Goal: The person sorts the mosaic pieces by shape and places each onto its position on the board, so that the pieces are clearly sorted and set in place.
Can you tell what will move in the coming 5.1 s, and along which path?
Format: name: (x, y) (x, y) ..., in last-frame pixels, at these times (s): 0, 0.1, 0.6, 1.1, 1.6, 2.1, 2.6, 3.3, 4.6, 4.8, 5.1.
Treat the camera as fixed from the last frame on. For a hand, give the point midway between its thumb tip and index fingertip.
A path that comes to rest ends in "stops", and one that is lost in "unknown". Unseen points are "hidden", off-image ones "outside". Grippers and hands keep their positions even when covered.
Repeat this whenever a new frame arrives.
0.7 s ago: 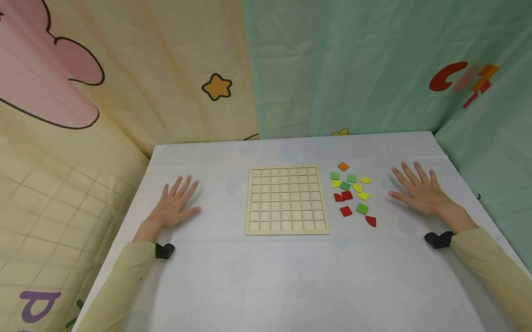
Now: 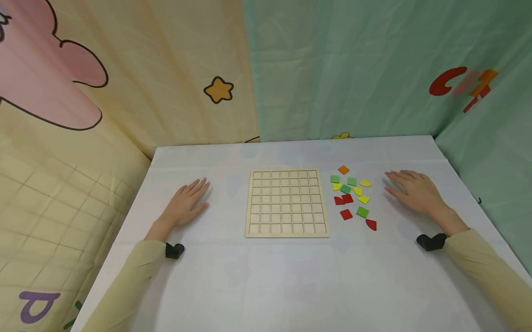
bright green square tile: (362, 212) (362, 212) (362, 212) (362, 212) (362, 212) (362, 212) (362, 212) (362, 212) (353, 196) (350, 194) (341, 189)
left hand: (205, 194) (208, 194) (226, 196) (243, 203) (254, 207) stops
right hand: (388, 183) (387, 184) (375, 192) (371, 202) (367, 210) (367, 213) (366, 214) (365, 216) (354, 199) (352, 197) (343, 192)

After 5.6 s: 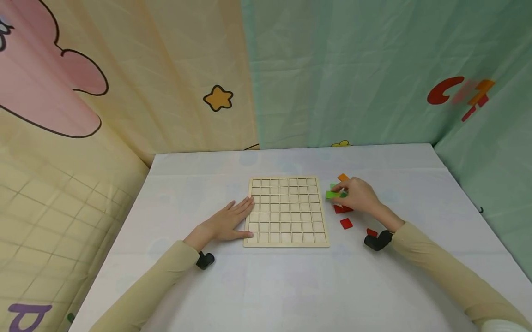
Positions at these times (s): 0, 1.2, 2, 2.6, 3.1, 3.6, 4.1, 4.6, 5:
bright green square tile: (331, 195) (319, 186) (313, 181) stops
right hand: (331, 197) (319, 187) (314, 181) (313, 181) (312, 181) (312, 181) (311, 182) (318, 179) (328, 180)

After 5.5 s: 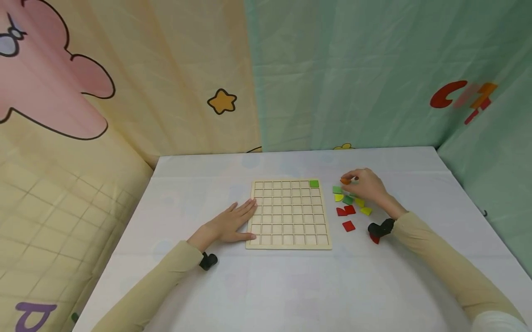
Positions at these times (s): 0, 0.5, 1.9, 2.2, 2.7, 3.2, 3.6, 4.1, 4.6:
orange square tile: (345, 180) (345, 180) (345, 180) (345, 181) (342, 181) (335, 180) (328, 181) (319, 181) (311, 182)
right hand: (342, 183) (348, 183) (349, 184) (348, 184) (345, 183) (337, 183) (330, 182) (320, 182) (313, 183)

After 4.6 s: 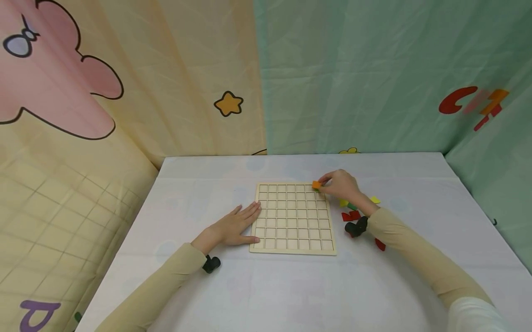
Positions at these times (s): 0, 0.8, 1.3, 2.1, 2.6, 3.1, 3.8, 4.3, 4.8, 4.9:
right hand: (318, 187) (312, 188) (311, 189) (315, 185) (325, 181) (336, 183) (352, 188) (360, 193) (363, 197) (363, 198)

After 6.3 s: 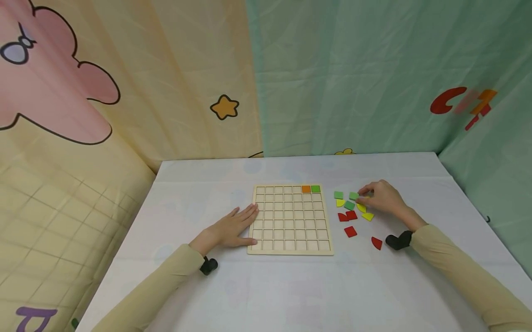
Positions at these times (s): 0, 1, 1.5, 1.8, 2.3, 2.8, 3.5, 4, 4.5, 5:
light green square tile: (354, 196) (339, 192) (326, 190) (319, 189) (310, 189) (304, 191) (296, 189) stops
right hand: (358, 198) (341, 195) (328, 192) (321, 192) (312, 192) (305, 193) (298, 191) stops

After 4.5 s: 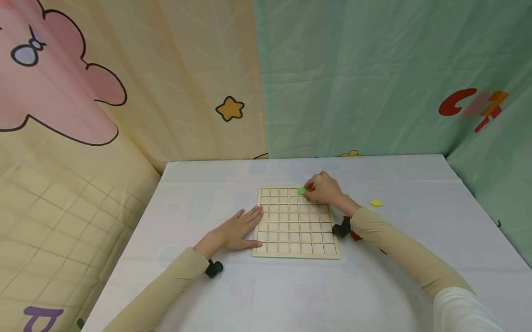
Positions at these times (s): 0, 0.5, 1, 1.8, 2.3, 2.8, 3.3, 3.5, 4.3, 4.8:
right hand: (303, 192) (304, 191) (316, 186) (342, 191) (350, 195) (351, 199) (357, 208) stops

